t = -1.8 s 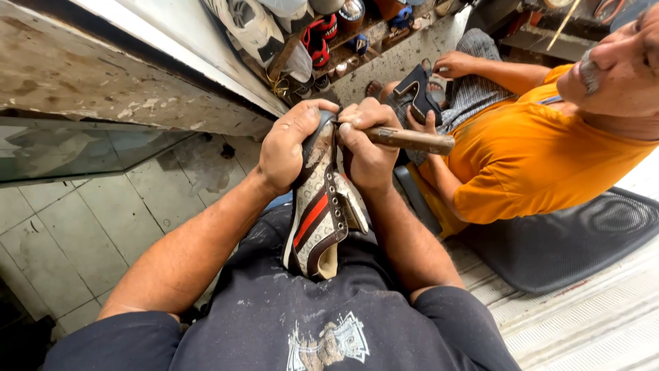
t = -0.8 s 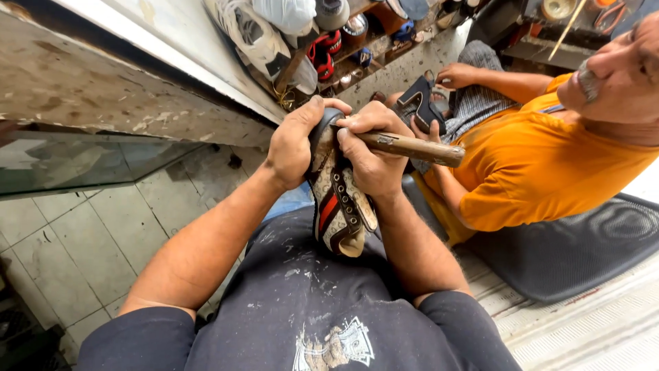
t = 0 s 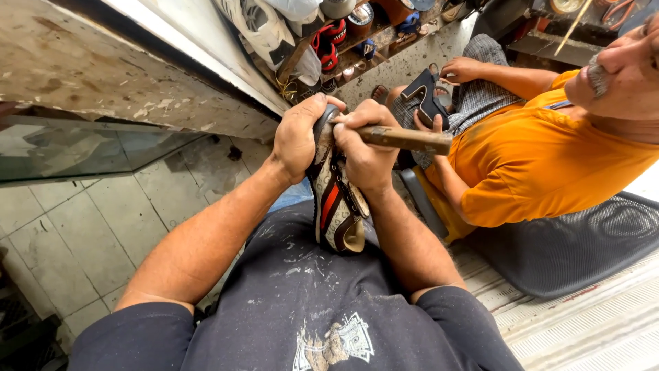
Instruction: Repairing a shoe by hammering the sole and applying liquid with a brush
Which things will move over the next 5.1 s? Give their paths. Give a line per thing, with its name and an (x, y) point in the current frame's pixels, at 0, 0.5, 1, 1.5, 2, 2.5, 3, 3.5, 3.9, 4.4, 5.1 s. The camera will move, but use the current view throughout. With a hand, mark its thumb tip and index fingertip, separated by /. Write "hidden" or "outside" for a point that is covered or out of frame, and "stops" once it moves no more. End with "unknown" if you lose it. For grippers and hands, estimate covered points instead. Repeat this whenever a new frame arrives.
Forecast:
patterned sneaker with red stripe: (336, 188) (337, 187) (344, 185) (347, 187) (350, 182) (349, 185) (355, 186) (353, 188) (354, 189) (348, 192) (345, 191)
wooden-handled cobbler's tool: (397, 138) (395, 138) (401, 131) (409, 132) (431, 130) (420, 140) (427, 130) (415, 138) (416, 136) (411, 138) (406, 141)
left hand: (322, 100)/(344, 105) (325, 98)/(343, 106) (339, 99)/(356, 109) (354, 99)/(366, 116) (363, 94)/(375, 100) (361, 112)/(368, 102) (361, 160)/(379, 109) (356, 164)/(374, 112) (355, 163)/(373, 114) (350, 169)/(368, 119) (345, 168)/(363, 118)
right hand: (335, 126)/(347, 129) (336, 128)/(349, 130) (348, 126)/(360, 126) (359, 127)/(370, 127) (373, 153)/(388, 144) (381, 160)/(391, 151) (378, 128)/(393, 123) (368, 131)/(382, 131) (368, 133)/(381, 130) (365, 136)/(378, 134) (356, 140)/(371, 138)

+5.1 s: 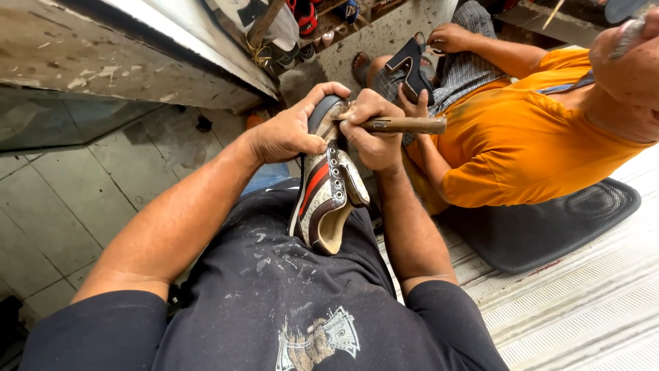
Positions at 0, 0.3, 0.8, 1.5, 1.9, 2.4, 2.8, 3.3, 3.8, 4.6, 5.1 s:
patterned sneaker with red stripe: (327, 178) (329, 179) (330, 176) (328, 174) (329, 176) (323, 175) (325, 172) (327, 169) (316, 157) (288, 179) (178, 205)
wooden-handled cobbler's tool: (395, 125) (398, 120) (406, 117) (398, 125) (400, 120) (392, 128) (396, 123) (469, 118) (432, 108) (446, 99) hidden
left hand: (328, 154)/(348, 97) (329, 153)/(348, 96) (330, 152)/(350, 91) (327, 153)/(348, 88) (326, 155)/(345, 89) (323, 152)/(342, 90) (328, 151)/(349, 88) (328, 156)/(353, 81) (304, 62)/(313, 71) (270, 165)/(271, 84) (146, 200)/(96, 143)
right hand: (340, 121)/(356, 120) (342, 119)/(358, 118) (351, 113)/(368, 112) (345, 111)/(363, 114) (345, 107)/(362, 109) (336, 115)/(352, 117) (342, 111)/(357, 113) (376, 173)/(385, 165) (405, 123)/(412, 117) (424, 105)/(431, 106) (403, 110)/(409, 112)

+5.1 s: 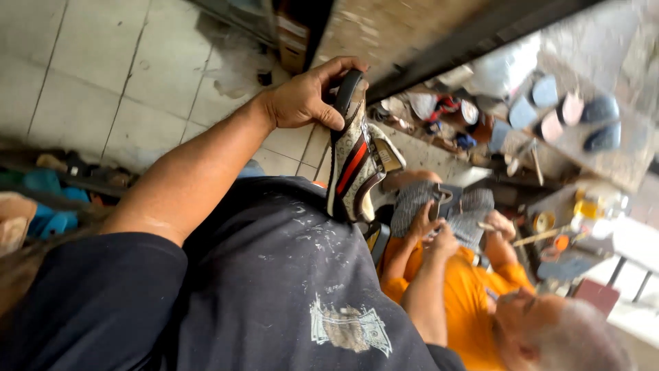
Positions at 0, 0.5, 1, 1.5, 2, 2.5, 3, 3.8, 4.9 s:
patterned sneaker with red stripe: (353, 153) (181, 47) outside outside outside outside outside outside outside
left hand: (340, 129)/(363, 72) (124, 30)/(104, 5) outside outside outside outside unknown
right hand: (442, 220)/(442, 225) (256, 81)/(262, 52) (155, 7)/outside outside outside outside unknown

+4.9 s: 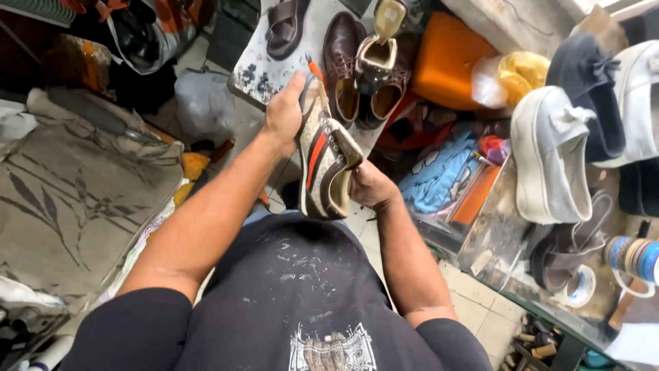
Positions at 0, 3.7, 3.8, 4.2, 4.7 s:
right hand: (350, 174)/(325, 144) outside outside outside outside

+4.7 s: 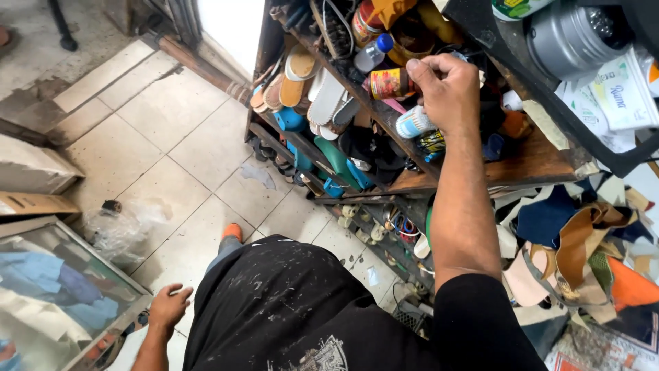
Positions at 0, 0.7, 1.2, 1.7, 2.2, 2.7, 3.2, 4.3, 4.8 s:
small brown bottle with yellow and red label: (391, 82) (223, 342) outside outside outside outside hidden outside outside
red bottle cap: (417, 75) (231, 342) outside outside outside outside hidden hidden outside
left hand: (190, 288)/(184, 287) (233, 337)/(223, 314) outside outside outside unknown
right hand: (411, 61)/(415, 75) (225, 362)/(218, 337) outside outside outside outside unknown

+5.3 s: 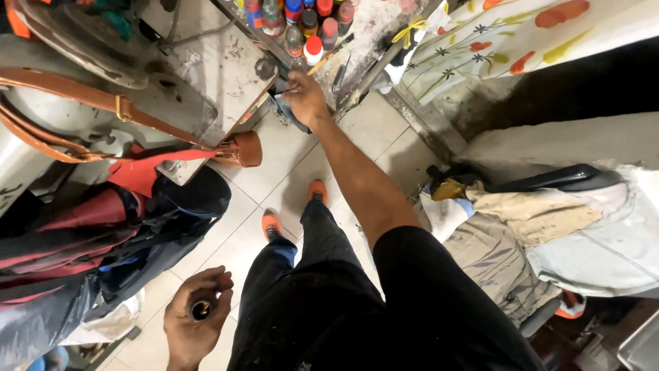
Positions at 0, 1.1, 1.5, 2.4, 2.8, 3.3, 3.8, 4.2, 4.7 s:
small brown bottle with yellow and red label: (201, 308) outside outside outside outside outside outside outside outside
thin wooden paintbrush: (314, 69) outside outside outside outside outside outside outside outside
left hand: (229, 290)/(216, 286) outside outside outside outside outside outside outside outside
right hand: (287, 94)/(291, 75) outside outside outside outside outside outside outside outside

